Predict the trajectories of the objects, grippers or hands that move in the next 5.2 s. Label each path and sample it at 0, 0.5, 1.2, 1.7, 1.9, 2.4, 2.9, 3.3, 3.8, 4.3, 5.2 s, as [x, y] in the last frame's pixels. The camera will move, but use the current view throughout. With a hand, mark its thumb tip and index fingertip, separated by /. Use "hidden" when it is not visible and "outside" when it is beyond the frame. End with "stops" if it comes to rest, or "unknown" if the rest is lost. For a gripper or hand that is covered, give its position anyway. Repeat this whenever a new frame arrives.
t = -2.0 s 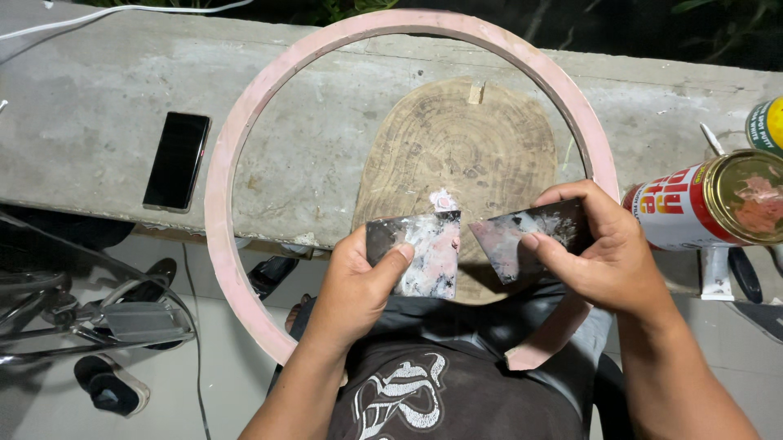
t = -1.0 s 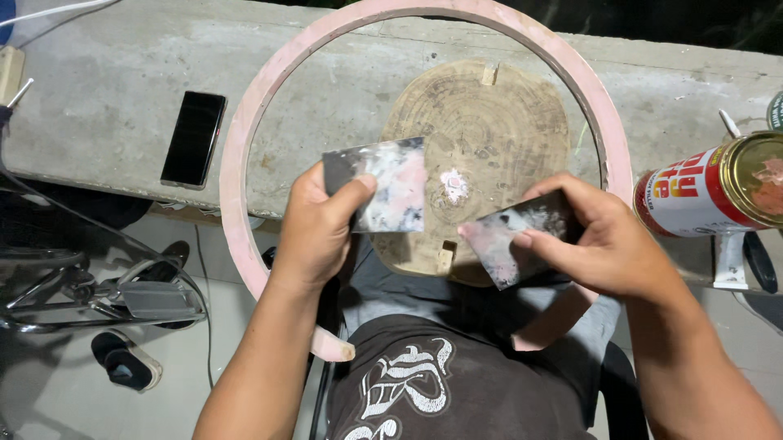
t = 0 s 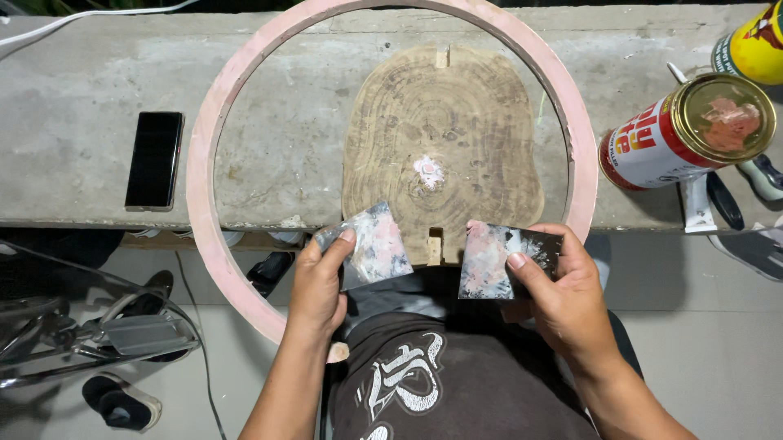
putty-stained metal scraper: [365, 248] [396, 283] [376, 278] [377, 278] [381, 274] [391, 275] [391, 274] [393, 272] [390, 271] [383, 273] [384, 273]
putty-stained metal scraper: [509, 262] [515, 233] [504, 259] [492, 255] [491, 250] [481, 245] [486, 243] [484, 251] [477, 261] [512, 256] [472, 252]
notched round wood slab: [440, 155] [421, 155] [420, 150] [423, 147] [426, 145] [432, 141] [430, 140] [433, 140] [434, 141] [439, 139] [441, 135]
left hand: [350, 233]/[351, 230] [384, 273]/[381, 280] [368, 263]/[371, 264] [373, 264]/[375, 271] [376, 262]/[378, 267] [389, 270]/[395, 270] [389, 267]/[393, 267] [390, 262]/[394, 268] [386, 261]/[390, 265] [379, 262]/[381, 270] [380, 261]/[382, 270]
right hand: [513, 257]/[525, 241] [522, 230]/[538, 213] [514, 262]/[512, 239] [497, 259]/[491, 237] [495, 255]/[483, 233] [486, 251]/[478, 252] [485, 248]/[462, 243] [488, 258]/[461, 243] [492, 282]/[461, 250] [524, 266]/[497, 237] [478, 269]/[462, 242]

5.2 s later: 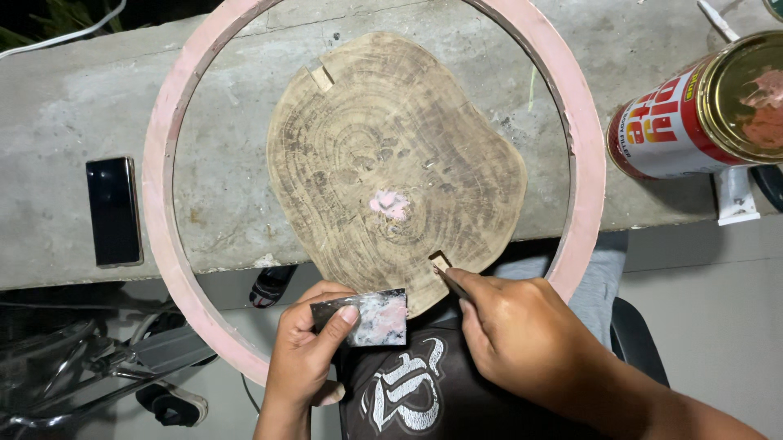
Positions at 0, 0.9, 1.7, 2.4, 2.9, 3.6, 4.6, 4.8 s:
putty-stained metal scraper: [361, 319] [360, 318] [356, 315] [372, 251] [469, 157] [455, 67] outside outside
putty-stained metal scraper: [456, 285] [488, 283] [458, 270] [504, 251] [561, 175] [676, 73] outside outside
notched round wood slab: [394, 174] [394, 173] [395, 176] [387, 191] stops
left hand: [354, 309]/[361, 314] [353, 308]/[359, 313] [347, 301]/[350, 313] [345, 238]/[347, 232] [452, 140]/[453, 102] [428, 44]/[421, 23] outside outside
right hand: [464, 306]/[445, 273] [499, 293]/[468, 267] [469, 285]/[477, 279] [513, 266]/[490, 241] [577, 226]/[552, 180] [693, 136]/[649, 60] [587, 10]/outside outside

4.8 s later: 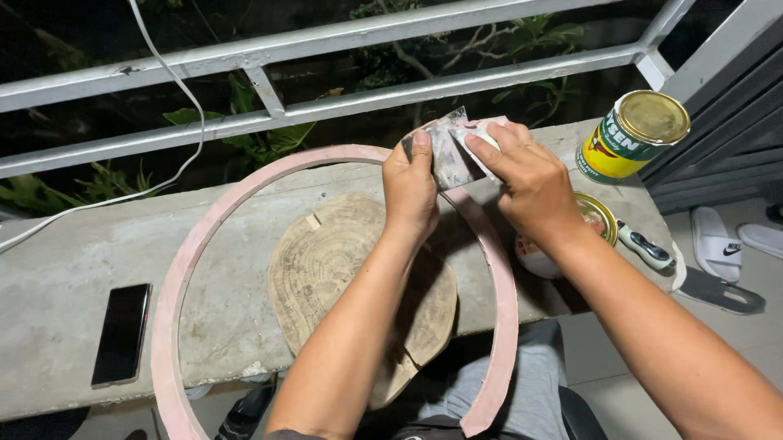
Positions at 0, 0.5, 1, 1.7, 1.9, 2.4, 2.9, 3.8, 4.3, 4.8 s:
putty-stained metal scraper: [443, 149] [462, 151] [478, 156] [495, 151] [502, 155] [477, 120] [499, 110] [490, 117] [496, 123] [496, 122]
putty-stained metal scraper: [483, 145] [499, 142] [544, 102] [556, 118] [567, 117] [546, 155] [558, 133] [539, 140] [567, 124] [564, 115]
left hand: [421, 131]/[432, 129] [441, 126]/[452, 131] [464, 135]/[474, 132] [495, 134]/[493, 127] [503, 140]/[501, 132] [472, 111]/[473, 95] [506, 124]/[509, 132] [495, 142]/[506, 143] [504, 151]/[506, 155] [487, 131]/[491, 138]
right hand: [495, 161]/[466, 141] [515, 157]/[482, 135] [583, 137]/[540, 86] [560, 104]/[576, 110] [572, 101]/[586, 105] [542, 146]/[565, 127] [564, 141]/[560, 129] [559, 158]/[534, 133] [579, 126]/[571, 117] [573, 121]/[566, 110]

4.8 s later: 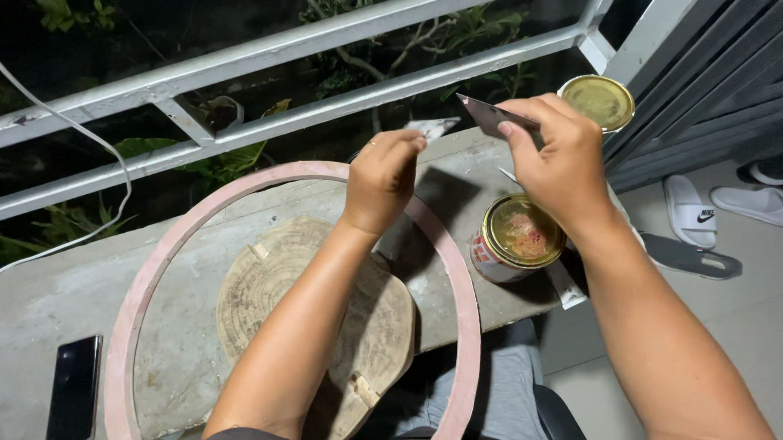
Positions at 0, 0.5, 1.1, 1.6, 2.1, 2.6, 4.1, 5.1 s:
putty-stained metal scraper: [426, 131] [434, 142] [429, 131] [430, 133] [407, 111] [419, 115] [410, 117] [401, 132]
putty-stained metal scraper: [494, 117] [521, 93] [502, 111] [471, 123] [513, 92] [464, 136] [444, 136] [429, 144]
left hand: [417, 141]/[424, 148] [421, 135]/[414, 127] [412, 125]/[402, 123] [421, 127]/[414, 123] [392, 108]/[382, 100] [412, 122]/[404, 110] [393, 123]/[391, 115] [389, 133]/[385, 129]
right hand: [505, 123]/[495, 112] [529, 66]/[529, 68] [516, 114]/[528, 105] [503, 145]/[459, 116] [555, 127]/[508, 80] [485, 161]/[450, 135] [471, 156]/[427, 127] [454, 165]/[414, 141]

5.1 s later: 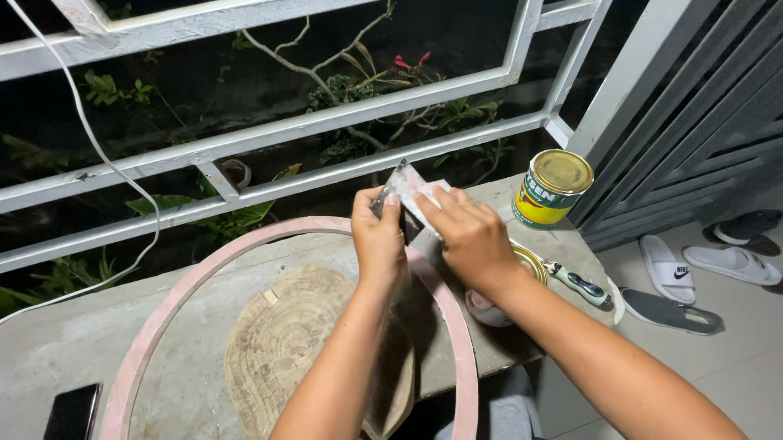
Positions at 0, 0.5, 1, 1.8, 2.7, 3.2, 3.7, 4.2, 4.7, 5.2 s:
putty-stained metal scraper: [403, 192] [400, 196] [376, 199] [403, 198] [445, 229] [432, 205] [421, 186] [429, 198] [421, 190] [439, 187]
putty-stained metal scraper: [427, 202] [426, 200] [406, 233] [420, 223] [466, 179] [460, 196] [515, 182] [507, 169] [499, 156] [471, 174]
left hand: [392, 193]/[390, 190] [388, 199]/[387, 196] [393, 192]/[394, 197] [422, 201]/[431, 208] [466, 222]/[479, 233] [455, 185]/[453, 204] [405, 167]/[406, 184] [412, 166]/[402, 175] [388, 171]/[389, 179] [424, 175]/[433, 185]
right hand: [448, 219]/[414, 199] [448, 219]/[413, 196] [413, 247]/[394, 229] [446, 236]/[406, 216] [479, 150]/[483, 147] [460, 171]/[462, 165] [521, 176]/[541, 139] [496, 150]/[475, 142] [496, 159]/[498, 144] [473, 174]/[472, 167]

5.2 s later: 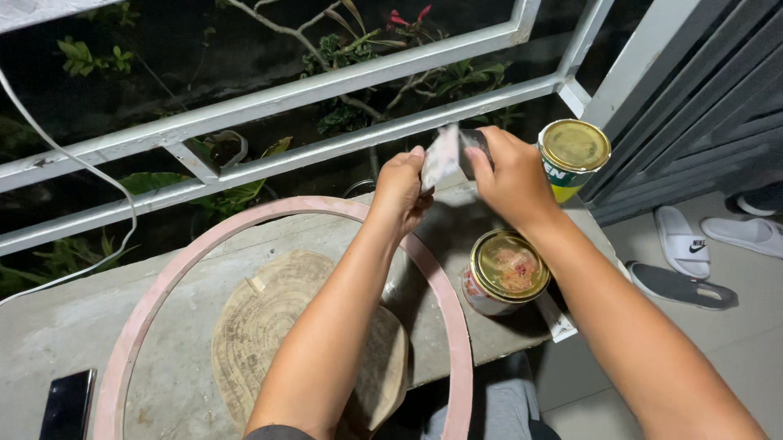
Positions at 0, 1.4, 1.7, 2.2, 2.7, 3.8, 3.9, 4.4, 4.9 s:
putty-stained metal scraper: [437, 161] [387, 183] [377, 186] [414, 185] [441, 205] stops
putty-stained metal scraper: [470, 149] [439, 147] [437, 155] [478, 150] [469, 205] stops
black-handled paintbrush: [555, 288] [555, 288] [555, 288] [555, 288] [555, 288] [631, 296] [614, 307] outside [358, 422]
left hand: [419, 149]/[430, 159] [353, 171]/[354, 173] [344, 175]/[345, 177] [404, 189]/[392, 179] [426, 205]/[418, 201] [400, 381]/[406, 364] [374, 393]/[378, 370] outside outside
right hand: [472, 149]/[471, 141] [448, 144]/[448, 140] [446, 149]/[445, 145] [489, 152]/[494, 154] [535, 212]/[533, 212] [650, 359]/[648, 337] [651, 387]/[638, 363] outside [335, 439]/[328, 421]

